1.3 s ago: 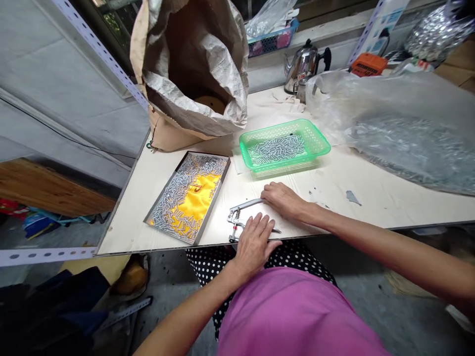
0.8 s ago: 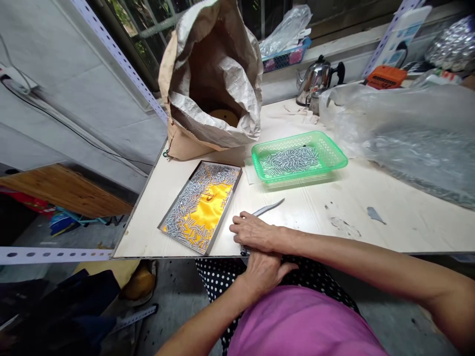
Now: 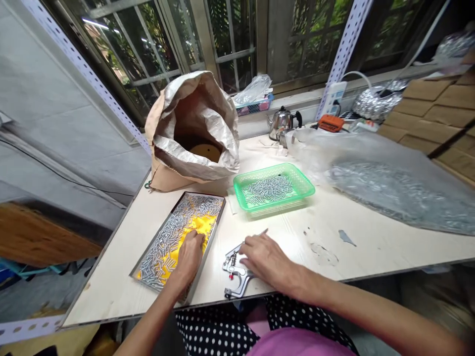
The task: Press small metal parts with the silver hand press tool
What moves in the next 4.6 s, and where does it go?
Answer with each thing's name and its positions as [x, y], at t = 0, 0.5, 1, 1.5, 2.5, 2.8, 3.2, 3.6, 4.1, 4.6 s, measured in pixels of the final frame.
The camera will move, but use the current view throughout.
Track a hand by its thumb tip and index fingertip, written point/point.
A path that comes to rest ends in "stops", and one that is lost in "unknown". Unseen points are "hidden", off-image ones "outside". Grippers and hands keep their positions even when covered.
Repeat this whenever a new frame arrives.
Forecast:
silver hand press tool: [239, 267] [240, 266] [240, 265] [240, 265] [240, 266] [244, 265] [260, 262] [258, 250] [244, 254] [243, 261]
left hand: [202, 241]/[204, 248] [200, 241]/[204, 245] [237, 280]/[230, 287] [239, 285]/[227, 292] [237, 285]/[225, 295] [245, 277]/[243, 258] [259, 275]/[260, 246] [264, 252]/[257, 251] [274, 279]/[269, 254] [285, 306]/[273, 282]
right hand: [243, 258]/[244, 259] [261, 276]/[256, 279] [261, 276]/[256, 277] [261, 275]/[257, 277] [254, 275]/[244, 245] [255, 273]/[243, 243] [273, 278]/[266, 252] [267, 250]/[268, 252] [264, 252]/[257, 232] [230, 277]/[233, 278]

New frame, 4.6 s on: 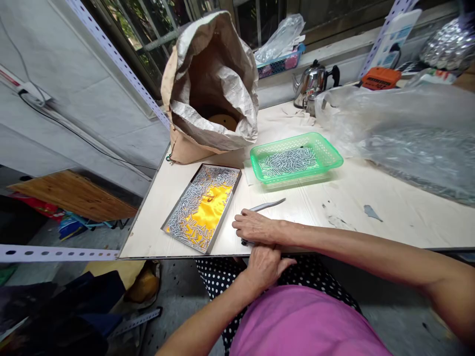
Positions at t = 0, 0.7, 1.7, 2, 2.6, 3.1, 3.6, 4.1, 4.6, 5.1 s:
left hand: [294, 263]/[283, 245] [220, 199]/[218, 209] [211, 213]/[213, 217] [233, 217]/[233, 218] [251, 230]/[243, 237] [255, 240]/[244, 246] [256, 242]/[244, 247] [256, 243]/[245, 247] [258, 242]/[244, 247] [252, 235]/[246, 240]
right hand: [243, 237]/[246, 238] [272, 186]/[267, 181] [285, 231]/[278, 235] [284, 231]/[277, 234] [285, 231]/[278, 235] [283, 233]/[278, 236] [285, 234]/[281, 238] [268, 201]/[266, 206] [274, 237]/[263, 204] [275, 233]/[264, 209]

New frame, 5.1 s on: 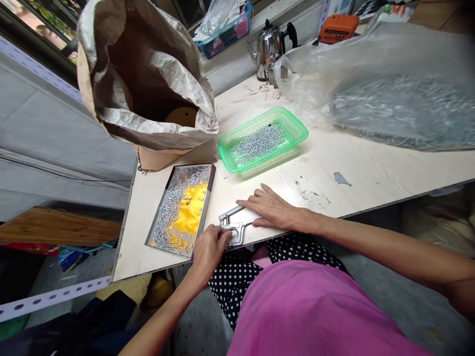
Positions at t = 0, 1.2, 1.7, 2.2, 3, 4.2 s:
left hand: [233, 231]/[228, 236] [258, 229]/[254, 212] [276, 251]/[266, 224] [278, 255]/[267, 230] [197, 200]/[200, 205] [233, 234]/[224, 246]
right hand: [254, 223]/[238, 203] [258, 214]/[258, 203] [237, 205]/[238, 204] [205, 235]/[209, 235] [255, 232]/[252, 232] [257, 226]/[255, 230]

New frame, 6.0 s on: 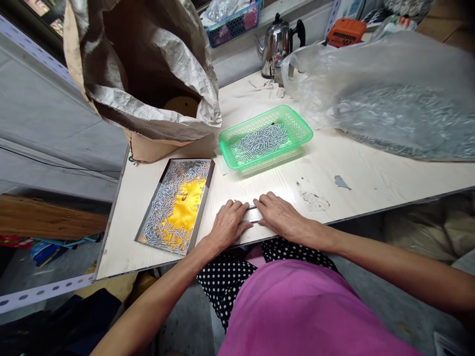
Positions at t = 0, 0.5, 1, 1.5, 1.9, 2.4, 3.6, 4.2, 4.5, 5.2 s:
silver hand press tool: [250, 215] [246, 206] [232, 220] [230, 222] [229, 224] [227, 224] [230, 222] [232, 217] stops
left hand: [252, 224]/[250, 208] [250, 215]/[245, 199] [272, 247]/[266, 227] [273, 251]/[264, 226] [220, 219]/[226, 211] [200, 191]/[202, 194] [196, 195]/[199, 196] [226, 228]/[222, 236] [229, 233]/[222, 241] [236, 235]/[226, 243]
right hand: [260, 217]/[256, 207] [255, 212]/[253, 198] [250, 192]/[255, 191] [214, 237]/[219, 237] [222, 151]/[217, 149] [246, 224]/[242, 226] [250, 230]/[245, 228] [251, 228]/[249, 229] [252, 227]/[253, 228] [250, 227]/[237, 196]

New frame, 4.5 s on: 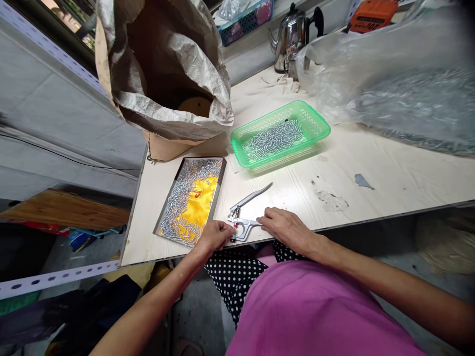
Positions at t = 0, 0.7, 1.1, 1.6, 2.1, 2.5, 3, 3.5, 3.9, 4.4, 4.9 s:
silver hand press tool: [243, 216] [246, 216] [245, 217] [257, 214] [261, 209] [248, 210] [243, 220] [241, 220] [235, 220] [240, 216] [243, 216]
left hand: [240, 230]/[233, 238] [247, 232]/[238, 239] [245, 232]/[237, 240] [263, 224]/[263, 202] [266, 212]/[260, 210] [271, 224]/[267, 206] [289, 252]/[280, 223] [197, 206]/[202, 205] [206, 184]/[207, 190] [216, 205]/[218, 206] [221, 229]/[226, 231]
right hand: [264, 225]/[264, 227] [261, 225]/[249, 194] [262, 222]/[248, 200] [270, 224]/[256, 197] [270, 209]/[273, 209] [269, 212]/[264, 196] [248, 203]/[247, 200] [221, 229]/[224, 229] [249, 142]/[243, 133] [261, 229]/[254, 226] [266, 226]/[263, 225]

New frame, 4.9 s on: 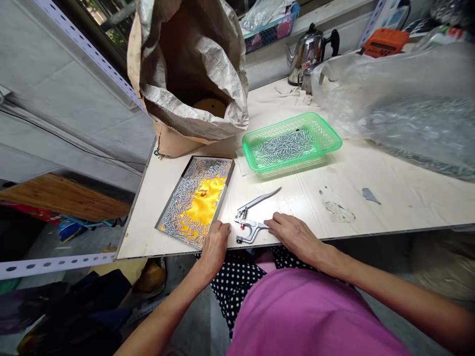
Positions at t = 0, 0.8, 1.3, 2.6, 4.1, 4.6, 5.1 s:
silver hand press tool: [250, 218] [252, 217] [252, 218] [254, 221] [249, 218] [246, 223] [243, 226]
left hand: [226, 230]/[230, 232] [241, 227]/[237, 233] [247, 229]/[238, 239] [245, 235]/[239, 242] [278, 236]/[275, 216] [291, 256]/[284, 237] [205, 200]/[209, 200]
right hand: [271, 230]/[269, 229] [274, 228]/[270, 230] [275, 228]/[270, 230] [268, 229]/[258, 204] [272, 209]/[270, 201] [244, 223]/[245, 223] [228, 202]/[230, 205]

